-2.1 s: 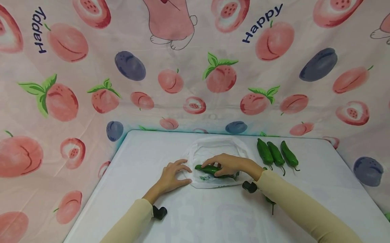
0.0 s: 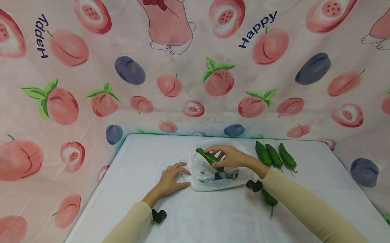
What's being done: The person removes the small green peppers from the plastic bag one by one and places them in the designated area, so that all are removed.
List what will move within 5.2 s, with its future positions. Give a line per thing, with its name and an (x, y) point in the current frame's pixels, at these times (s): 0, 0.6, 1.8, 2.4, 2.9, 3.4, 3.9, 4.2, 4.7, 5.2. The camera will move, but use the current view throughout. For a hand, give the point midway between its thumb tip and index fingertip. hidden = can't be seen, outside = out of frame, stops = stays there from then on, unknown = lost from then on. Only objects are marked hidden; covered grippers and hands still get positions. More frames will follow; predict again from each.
small green pepper: (211, 159) (219, 158) (261, 160) (279, 171) (285, 179) (285, 184) stops
right hand: (209, 158) (217, 156) (259, 158) (276, 164) (282, 171) (282, 175) (281, 178) stops

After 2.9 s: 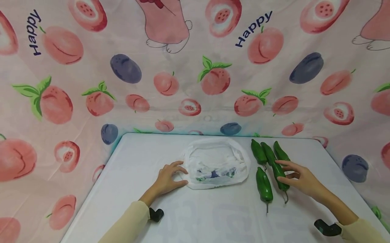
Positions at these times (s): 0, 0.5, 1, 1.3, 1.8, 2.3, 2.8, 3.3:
right hand: (277, 168) (277, 172) (276, 175) stops

